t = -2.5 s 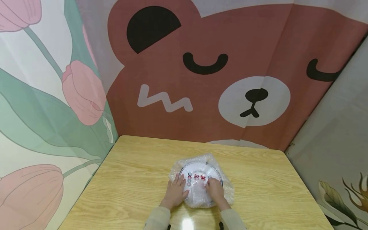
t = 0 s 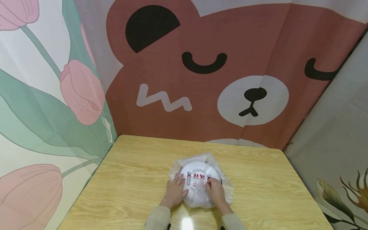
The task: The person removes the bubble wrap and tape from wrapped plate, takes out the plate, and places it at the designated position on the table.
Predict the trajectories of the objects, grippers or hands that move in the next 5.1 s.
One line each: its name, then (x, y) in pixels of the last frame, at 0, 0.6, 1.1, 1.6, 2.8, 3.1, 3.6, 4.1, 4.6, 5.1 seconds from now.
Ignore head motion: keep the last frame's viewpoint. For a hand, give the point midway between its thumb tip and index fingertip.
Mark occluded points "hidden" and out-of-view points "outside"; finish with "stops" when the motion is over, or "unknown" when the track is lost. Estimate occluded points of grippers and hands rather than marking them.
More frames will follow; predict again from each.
right hand: (209, 185) (209, 184) (210, 186) (210, 186) (211, 188) (212, 188) (213, 190) (214, 191) stops

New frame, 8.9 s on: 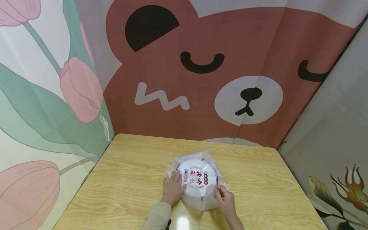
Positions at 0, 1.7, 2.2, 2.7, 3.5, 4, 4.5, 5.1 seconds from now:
right hand: (216, 189) (220, 200) (218, 201) (215, 204) (211, 217) (210, 219) (209, 220) (210, 216)

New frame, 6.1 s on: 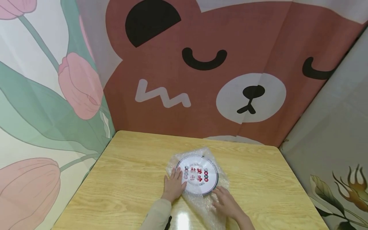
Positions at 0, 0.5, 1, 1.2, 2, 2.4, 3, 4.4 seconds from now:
right hand: (214, 198) (213, 192) (212, 186) (213, 184) (211, 180) (212, 179) (212, 175) (209, 169)

